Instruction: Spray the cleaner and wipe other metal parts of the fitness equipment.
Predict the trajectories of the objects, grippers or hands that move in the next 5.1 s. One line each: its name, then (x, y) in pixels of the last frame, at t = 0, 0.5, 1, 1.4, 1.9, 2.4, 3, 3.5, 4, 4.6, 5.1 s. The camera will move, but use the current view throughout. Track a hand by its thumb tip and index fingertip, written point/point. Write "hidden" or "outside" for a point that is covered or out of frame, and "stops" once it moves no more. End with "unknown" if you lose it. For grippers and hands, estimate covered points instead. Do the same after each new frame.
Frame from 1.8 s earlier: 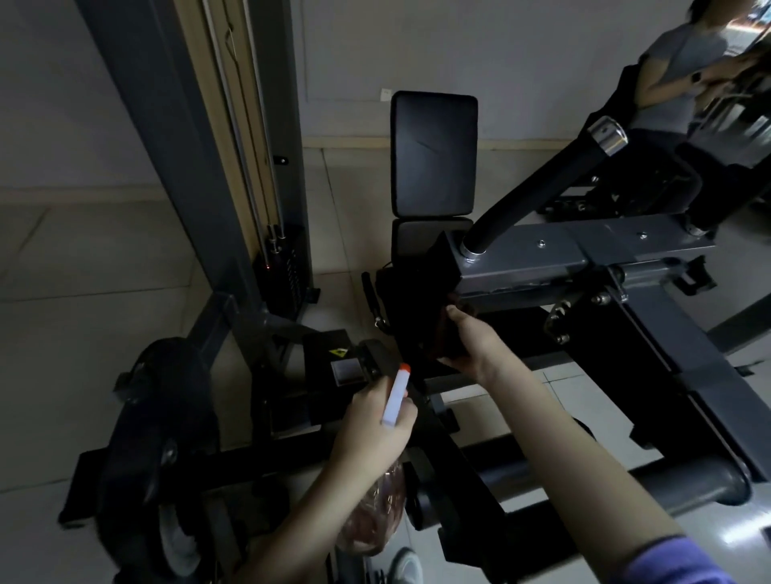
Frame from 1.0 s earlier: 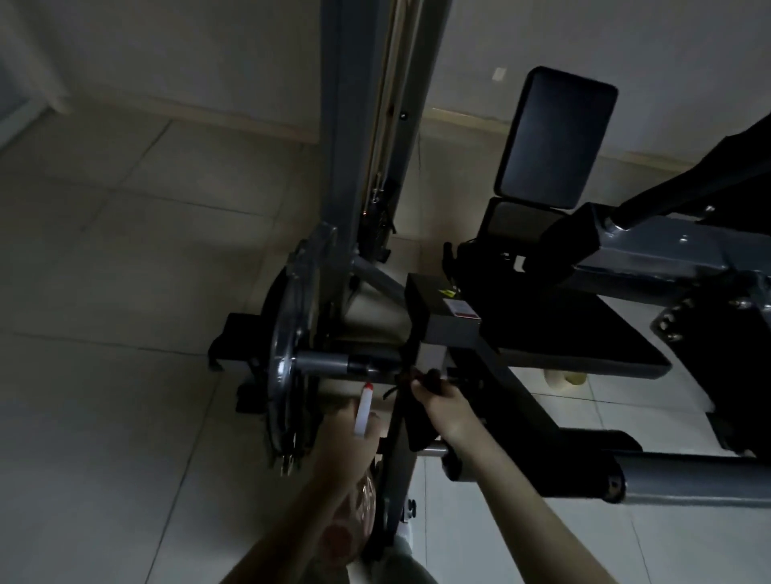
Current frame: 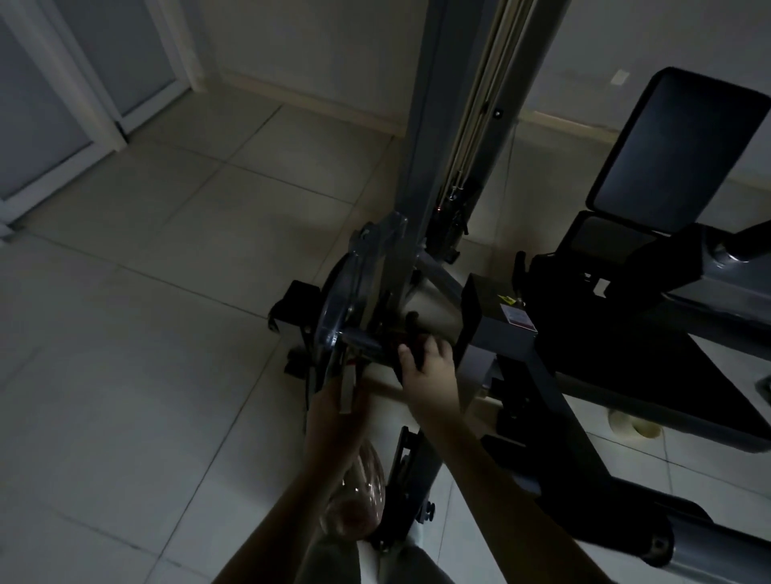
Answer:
clear pink spray bottle with white and red nozzle: (355, 472) (347, 480) (343, 472) (347, 469) (337, 467) (344, 470) (340, 476) (335, 472) (327, 481) (325, 500) (341, 578)
dark cleaning cloth: (410, 347) (371, 345) (387, 348) (389, 347) (366, 344) (353, 339) (348, 339) (368, 345) (349, 342) (394, 360) (426, 464)
left hand: (364, 380)/(368, 397) (358, 391)/(357, 402) (357, 386)/(360, 409) (362, 380)/(365, 404) (346, 382)/(351, 399) (357, 390)/(365, 397) (354, 396)/(357, 408) (350, 387)/(347, 413) (345, 399)/(344, 417) (350, 418)/(353, 430) (373, 484)/(372, 499)
right hand: (403, 346)/(416, 331) (368, 352)/(376, 335) (383, 365)/(387, 341) (385, 357)/(386, 346) (363, 343)/(372, 333) (353, 342)/(354, 321) (353, 342)/(352, 316) (366, 359)/(375, 327) (350, 345)/(349, 311) (399, 358)/(402, 330) (435, 437)/(433, 445)

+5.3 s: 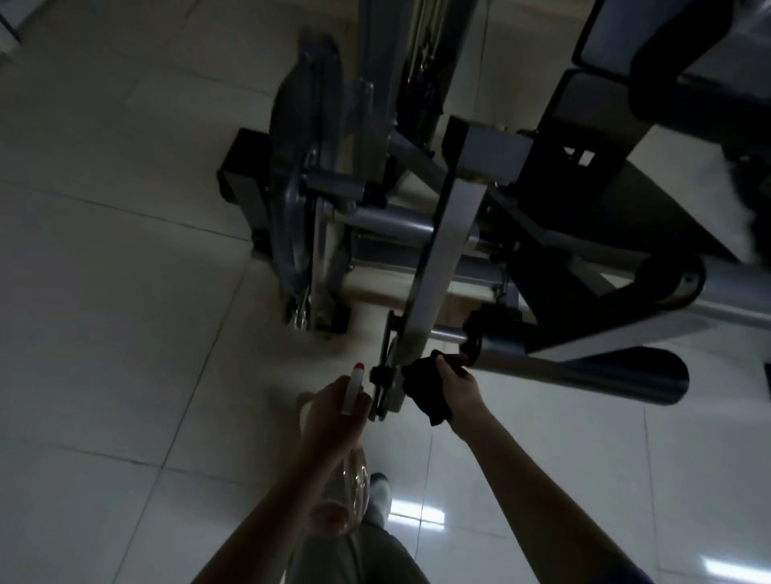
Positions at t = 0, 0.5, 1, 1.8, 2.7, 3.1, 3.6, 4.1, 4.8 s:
clear pink spray bottle with white and red nozzle: (343, 470) (331, 504) (340, 493) (311, 498) (310, 508) (303, 512) (303, 510) (297, 516) (287, 525)
dark cleaning cloth: (426, 384) (405, 413) (398, 423) (340, 407) (336, 405) (333, 420) (349, 420) (333, 417) (340, 417)
left hand: (370, 387)/(366, 397) (350, 442)/(354, 437) (357, 434)/(353, 450) (319, 443)/(321, 440) (319, 453)/(319, 457) (312, 455)/(313, 455) (312, 451)/(314, 453) (307, 456)/(310, 458) (294, 461)/(298, 457)
right hand: (437, 360)/(428, 368) (405, 399)/(406, 403) (400, 415)/(402, 408) (351, 431)/(356, 407) (331, 395)/(335, 381) (330, 396)/(338, 402) (340, 415)/(357, 394) (327, 399)/(335, 393) (341, 401)/(351, 401)

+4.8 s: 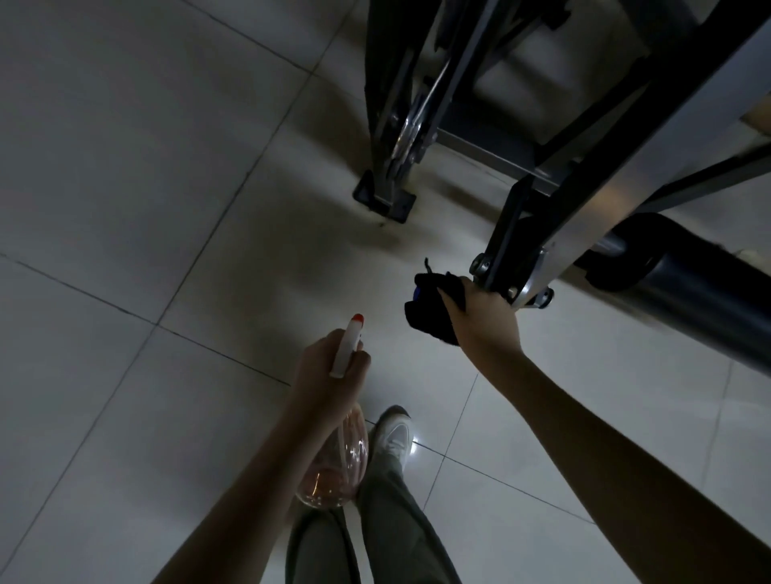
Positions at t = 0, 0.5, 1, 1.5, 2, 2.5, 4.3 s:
clear pink spray bottle with white and red nozzle: (337, 438) (197, 490) hidden hidden hidden hidden outside
dark cleaning cloth: (431, 306) (365, 280) outside outside hidden outside outside
left hand: (363, 348)/(362, 346) (241, 328)/(235, 347) unknown
right hand: (443, 281)/(451, 287) (373, 249)/(364, 260) outside unknown

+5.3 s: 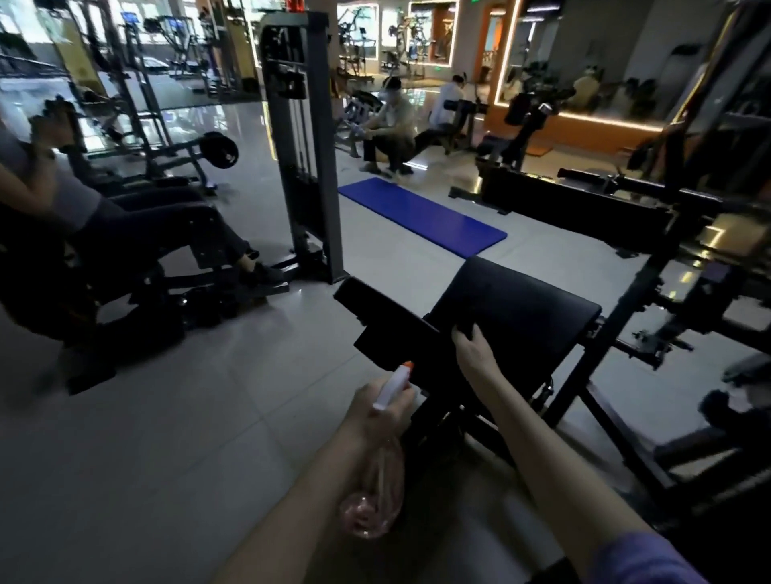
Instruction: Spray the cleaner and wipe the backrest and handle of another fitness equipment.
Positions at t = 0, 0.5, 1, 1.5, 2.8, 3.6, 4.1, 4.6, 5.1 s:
clear pink spray bottle with white and red nozzle: (379, 467) (352, 420) (356, 411) (331, 389) (317, 387) (304, 390) (299, 388) (311, 400) (307, 397)
dark cleaning cloth: (446, 361) (454, 355) (453, 358) (448, 350) (389, 309) (356, 296) (346, 287) (390, 315) (428, 349)
left hand: (413, 389)/(413, 370) (404, 362)/(397, 377) (369, 337)/(374, 350) (348, 322)/(351, 341) (331, 322)/(336, 331) (322, 328)/(328, 336) (322, 329)/(325, 325) (334, 336)/(343, 341) (352, 346)/(344, 357)
right hand: (454, 323)/(451, 326) (460, 313)/(467, 321) (459, 321)/(451, 323) (458, 322)/(447, 332) (386, 339)/(384, 305) (359, 326)/(354, 300) (344, 313)/(344, 289) (378, 333)/(377, 310) (423, 353)/(432, 334)

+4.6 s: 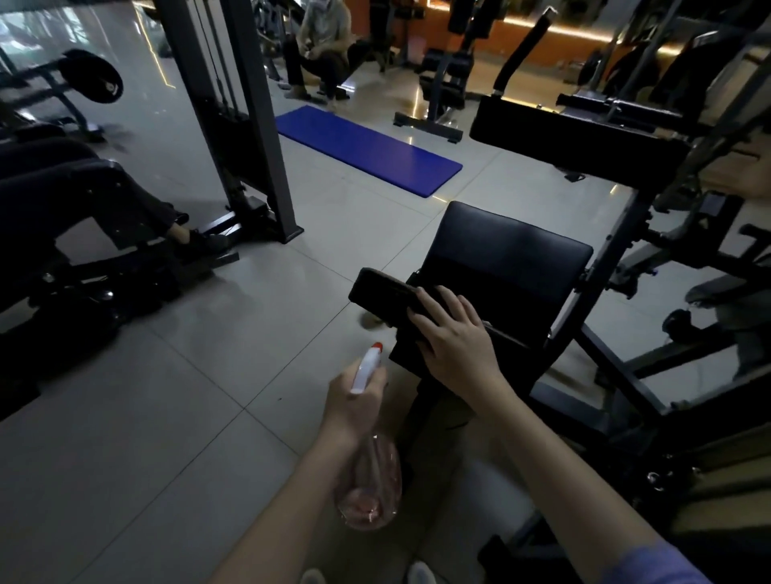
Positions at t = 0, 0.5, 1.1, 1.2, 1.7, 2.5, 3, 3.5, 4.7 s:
clear pink spray bottle with white and red nozzle: (369, 455) (373, 464) (458, 492) (483, 485) (540, 472) (532, 456) (521, 477) (456, 516) (478, 479)
dark cleaning cloth: (434, 319) (500, 362) (576, 393) (578, 392) (570, 401) (575, 407) (549, 395) (531, 370) (507, 378)
left hand: (378, 365)/(384, 364) (412, 381)/(410, 400) (500, 436)/(486, 442) (519, 432)/(508, 442) (538, 410)/(536, 421) (536, 404)/(533, 410) (532, 441)/(536, 434) (476, 474)/(460, 454) (503, 442)/(496, 408)
right hand: (422, 343)/(415, 314) (495, 369)/(498, 342) (591, 375)/(579, 374) (595, 373)/(581, 373) (582, 383)/(571, 382) (588, 390)/(577, 392) (562, 371)/(551, 367) (544, 361)/(546, 344) (527, 358)/(520, 363)

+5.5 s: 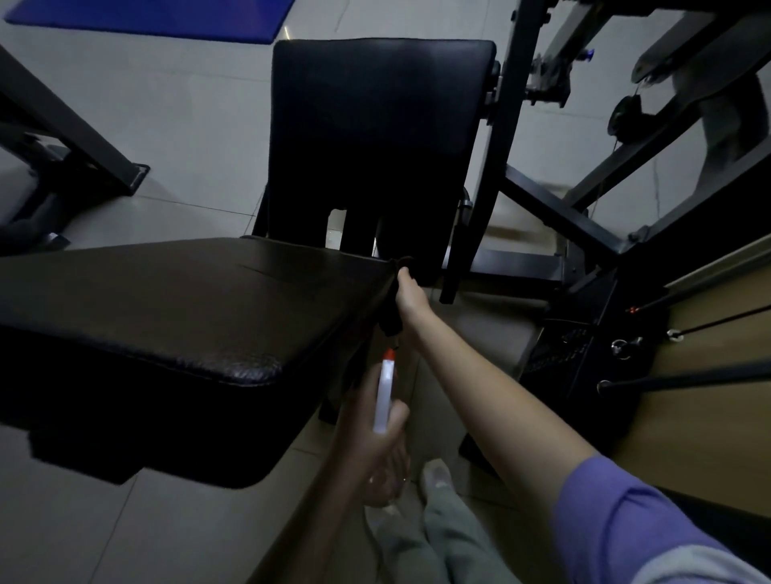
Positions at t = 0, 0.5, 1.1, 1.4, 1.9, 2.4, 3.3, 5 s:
clear pink spray bottle with white and red nozzle: (385, 452) (390, 464) (398, 428) (408, 397) (407, 378) (410, 375) (397, 387) hidden
dark cleaning cloth: (392, 301) (391, 310) (409, 292) (431, 298) (440, 319) (443, 322) (396, 285) (425, 327)
left hand: (401, 402)/(400, 373) (407, 412)/(402, 378) (410, 384)/(411, 366) (414, 350)/(407, 351) (415, 317)/(405, 332) (414, 312)/(410, 332) (397, 337)/(392, 333) unknown
right hand: (401, 268)/(402, 278) (404, 281)/(401, 283) (420, 265)/(423, 271) (449, 276)/(447, 281) (454, 298)/(447, 302) (458, 302)/(451, 305) (407, 264)/(405, 258) (442, 313)/(423, 313)

